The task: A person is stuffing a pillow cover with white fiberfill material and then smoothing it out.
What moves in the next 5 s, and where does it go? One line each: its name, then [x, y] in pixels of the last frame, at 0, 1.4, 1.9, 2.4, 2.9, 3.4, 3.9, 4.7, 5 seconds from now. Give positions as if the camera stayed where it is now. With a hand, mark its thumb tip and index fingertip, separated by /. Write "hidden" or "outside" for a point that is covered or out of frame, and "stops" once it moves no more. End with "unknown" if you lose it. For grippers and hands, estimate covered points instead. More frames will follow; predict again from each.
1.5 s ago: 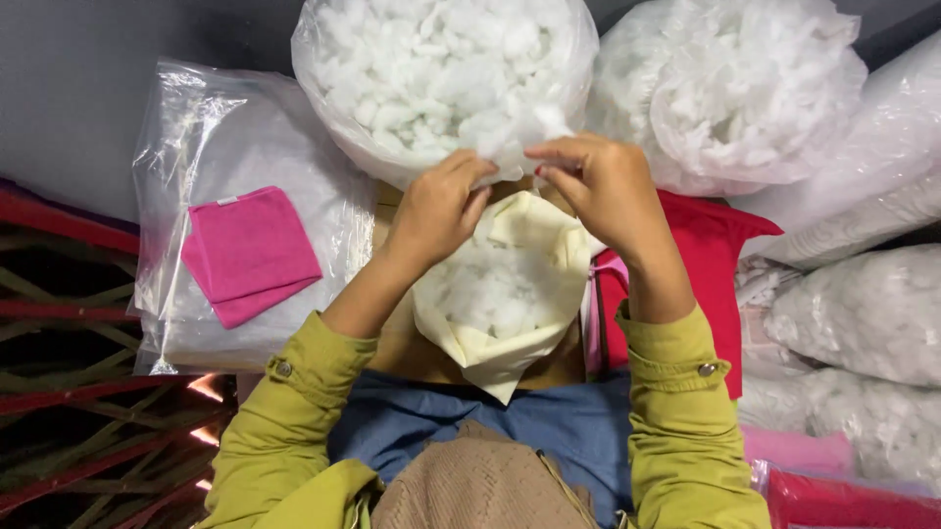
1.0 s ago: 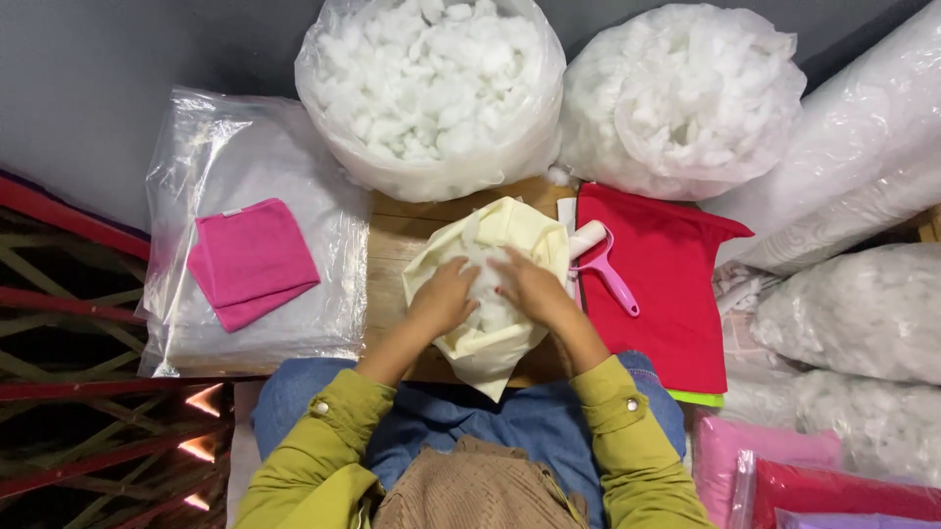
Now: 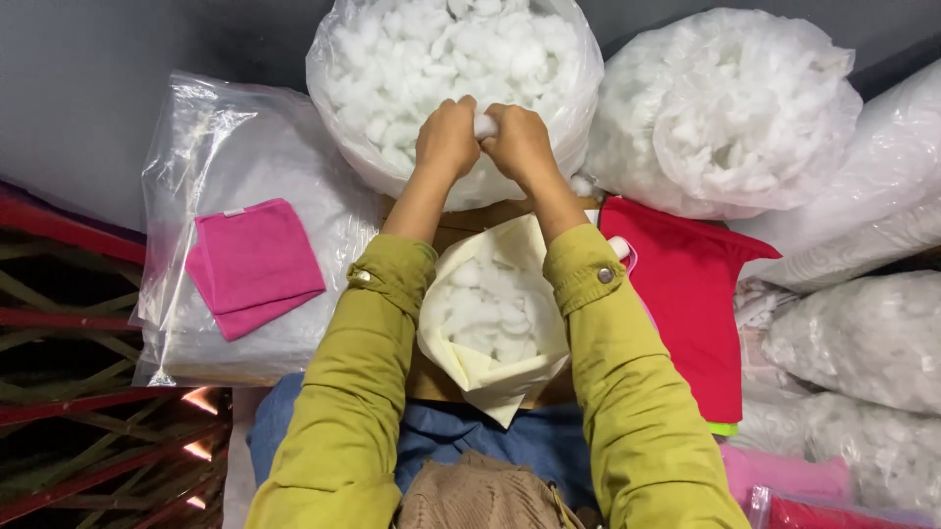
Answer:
cream pillow cover: [497, 316] [497, 316] [497, 316] [497, 316] [490, 322] [484, 300] [481, 270] [482, 295] [482, 295]
handful of white fiberfill: [484, 126] [485, 317] hidden hidden hidden hidden hidden hidden hidden
left hand: [459, 140]/[468, 123] [468, 324]/[475, 271] [482, 301]/[476, 275] [500, 334]/[482, 292] [447, 329]/[400, 322] [416, 282]/[395, 238] [391, 252]/[367, 193] [476, 293]/[486, 264] [421, 297]/[428, 271]
right hand: [491, 146]/[487, 132] [498, 317]/[496, 284] [491, 314]/[494, 277] [512, 321]/[505, 289] [540, 263]/[560, 226] [568, 339]/[579, 328] [580, 275]/[591, 230] [483, 302]/[486, 263] [529, 307]/[526, 273]

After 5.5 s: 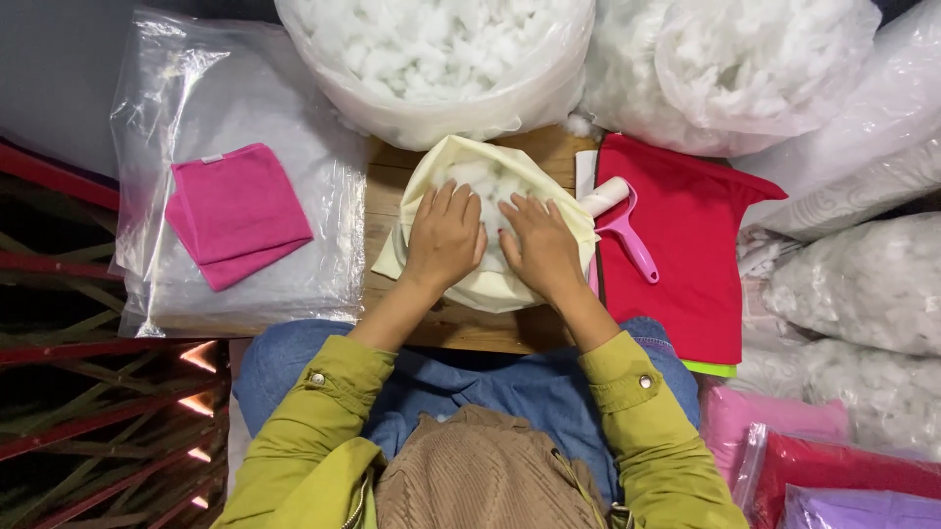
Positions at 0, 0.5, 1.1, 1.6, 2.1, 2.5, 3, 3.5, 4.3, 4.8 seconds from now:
cream pillow cover: [488, 225] [493, 222] [516, 202] [494, 210] [515, 239] [536, 350] [499, 276] [469, 291] stops
left hand: [480, 223]/[475, 193] [419, 221]/[389, 225] [403, 181]/[414, 183] [375, 190]/[360, 149] [370, 219]/[374, 200] [378, 275]/[352, 258] [383, 343]/[363, 352] [470, 303]/[463, 261] [445, 253]/[435, 221] [452, 257]/[440, 226]
right hand: [503, 235]/[502, 204] [576, 225]/[592, 209] [639, 200]/[628, 196] [650, 218]/[648, 178] [677, 235]/[678, 227] [682, 312]/[716, 224] [644, 357]/[620, 353] [476, 307]/[474, 270] [440, 235]/[442, 193] [480, 273]/[486, 239]

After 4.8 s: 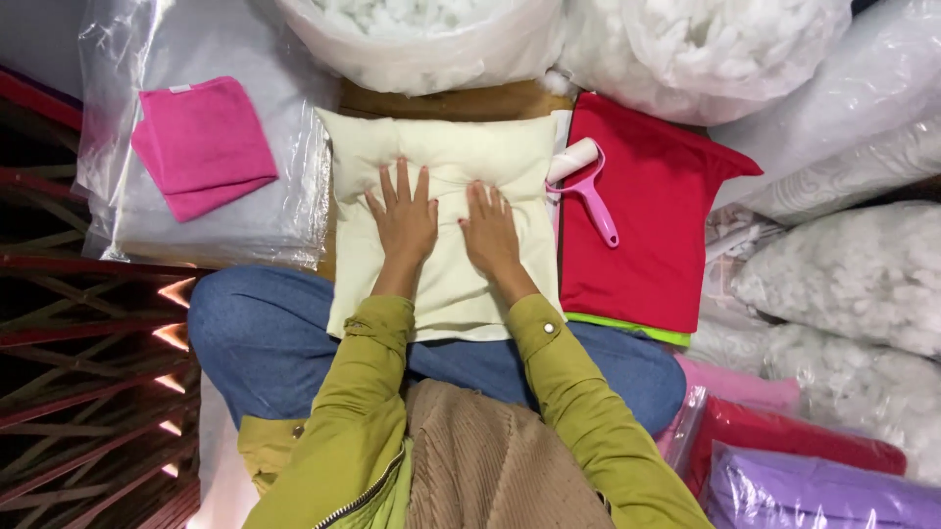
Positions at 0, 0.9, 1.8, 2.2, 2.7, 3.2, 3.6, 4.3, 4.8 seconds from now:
left hand: [435, 201]/[424, 170] [418, 167]/[388, 150] [441, 177]/[428, 145] [449, 212]/[451, 193] [432, 203]/[424, 183] [392, 172]/[373, 164] [417, 156]/[402, 138] [430, 191]/[418, 164] [425, 216]/[418, 191]
right hand: [461, 219]/[469, 187] [482, 171]/[495, 153] [465, 176]/[478, 140] [465, 215]/[468, 188] [464, 206]/[466, 183] [494, 195]/[512, 170] [503, 166]/[526, 142] [493, 201]/[494, 168] [496, 230]/[501, 206]

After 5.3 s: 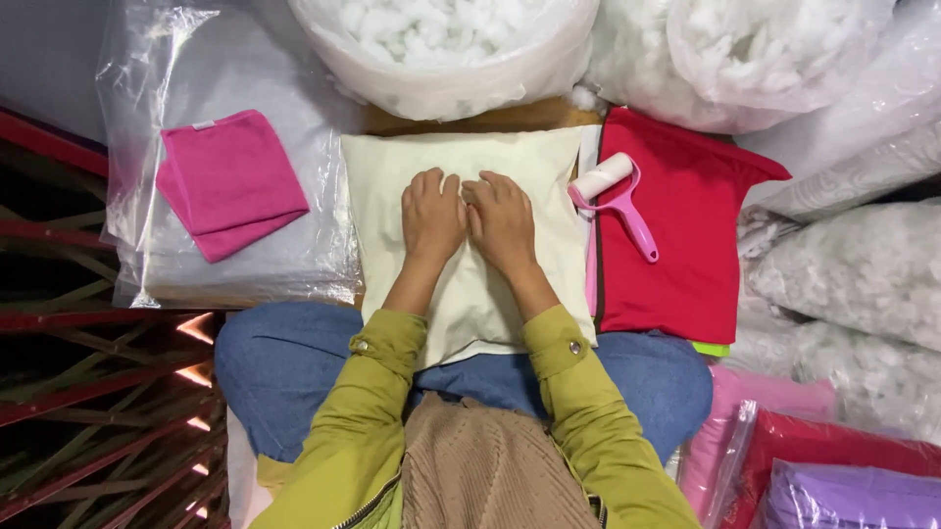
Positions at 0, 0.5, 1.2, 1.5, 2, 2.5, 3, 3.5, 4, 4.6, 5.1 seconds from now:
left hand: [458, 199]/[456, 181] [414, 185]/[397, 171] [460, 164]/[457, 156] [488, 143]/[495, 131] [439, 159]/[421, 147] [422, 184]/[415, 178] [466, 231]/[473, 216] [449, 226]/[439, 199] [452, 206]/[415, 174] [453, 149]/[448, 134] [410, 131]/[379, 114]
right hand: [469, 207]/[466, 186] [513, 185]/[513, 170] [492, 159]/[496, 149] [488, 138]/[479, 117] [505, 156]/[506, 135] [529, 191]/[530, 174] [497, 240]/[493, 214] [476, 225]/[469, 209] [503, 202]/[507, 186] [458, 145]/[456, 121] [515, 129]/[523, 107]

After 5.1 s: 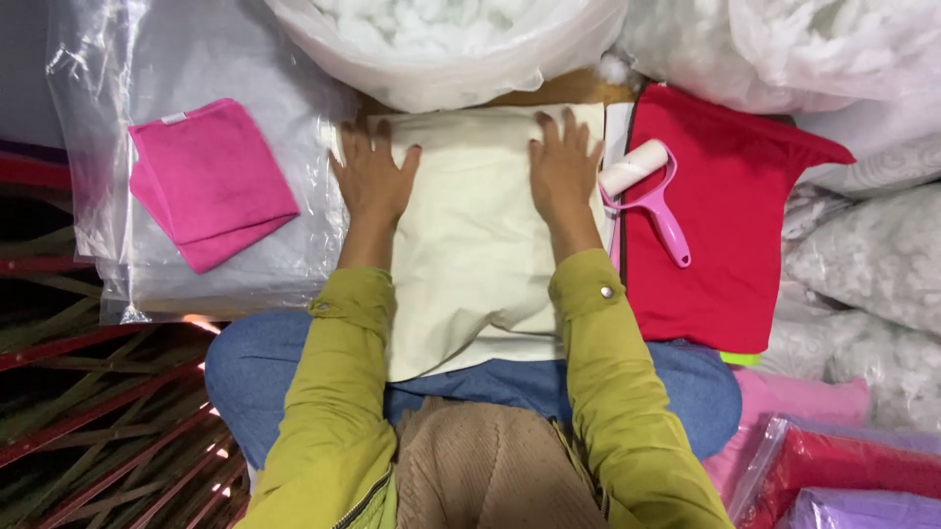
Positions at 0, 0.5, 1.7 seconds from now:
cream pillow cover: [476, 235] [476, 235] [509, 226]
left hand: [419, 148]/[386, 128] [433, 165]/[413, 142] [371, 221]/[386, 217]
right hand: [532, 142]/[540, 117] [529, 163]/[553, 128] [640, 266]/[623, 233]

